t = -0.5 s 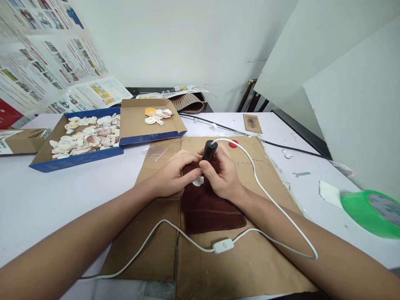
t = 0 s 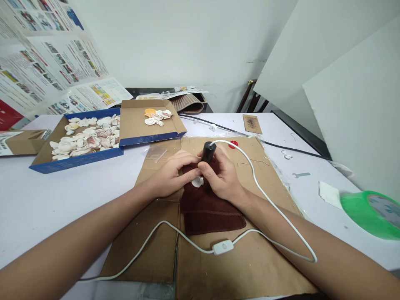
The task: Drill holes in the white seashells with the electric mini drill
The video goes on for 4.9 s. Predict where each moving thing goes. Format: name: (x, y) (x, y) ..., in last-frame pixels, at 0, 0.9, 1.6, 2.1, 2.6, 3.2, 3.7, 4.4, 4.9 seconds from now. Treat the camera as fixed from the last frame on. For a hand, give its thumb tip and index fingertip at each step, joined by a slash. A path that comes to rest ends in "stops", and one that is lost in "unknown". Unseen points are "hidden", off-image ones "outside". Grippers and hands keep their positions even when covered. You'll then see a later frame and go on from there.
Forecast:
left hand: (203, 170)/(203, 171) (203, 170)/(201, 168) (198, 168)/(193, 168) (186, 165)/(189, 166) (189, 172)/(192, 171) (195, 182)/(194, 175) (195, 186)/(195, 176) stops
right hand: (199, 162)/(201, 164) (200, 161)/(200, 163) (200, 161)/(199, 162) (202, 158)/(200, 156) (204, 154)/(202, 154) (200, 169)/(199, 165) (201, 161)/(200, 161) (202, 159)/(203, 160) (198, 166)/(200, 165)

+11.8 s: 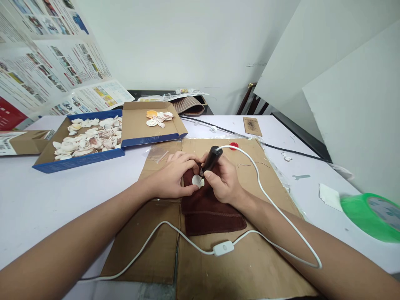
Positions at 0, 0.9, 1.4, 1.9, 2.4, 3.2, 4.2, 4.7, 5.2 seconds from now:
left hand: (197, 186)/(197, 177) (197, 186)/(196, 177) (198, 186)/(195, 178) (197, 186)/(195, 177) (197, 186)/(194, 178) (197, 186)/(197, 177) (208, 163)/(212, 152) (213, 163)/(214, 155) (210, 160)/(214, 154)

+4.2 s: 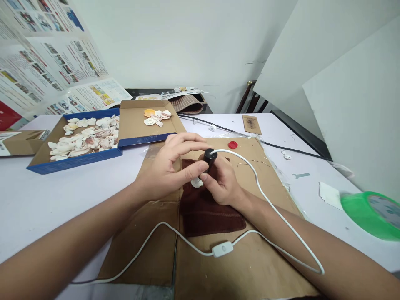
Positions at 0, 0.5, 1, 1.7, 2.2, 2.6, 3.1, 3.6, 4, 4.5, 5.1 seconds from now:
left hand: (206, 162)/(210, 151) (211, 163)/(212, 154) (208, 159)/(213, 153) (207, 168)/(204, 148) (196, 181)/(198, 171) (194, 185)/(200, 171) (196, 185)/(198, 174) stops
right hand: (200, 175)/(201, 169) (201, 171)/(200, 172) (209, 169)/(199, 162) (195, 172)/(199, 174) (197, 166)/(205, 173) (195, 166)/(200, 170) (195, 165)/(203, 172) stops

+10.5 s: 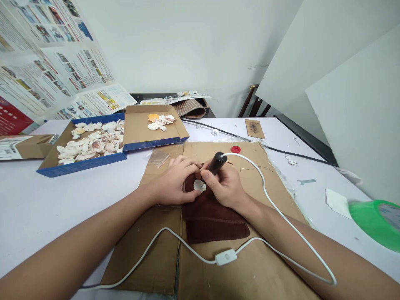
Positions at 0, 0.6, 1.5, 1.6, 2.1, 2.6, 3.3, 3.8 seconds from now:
left hand: (198, 191)/(201, 179) (192, 183)/(192, 179) (189, 186)/(192, 183) (190, 186)/(192, 183) (190, 186)/(190, 183) (190, 158)/(183, 162) (193, 184)/(190, 189) (195, 185)/(183, 190)

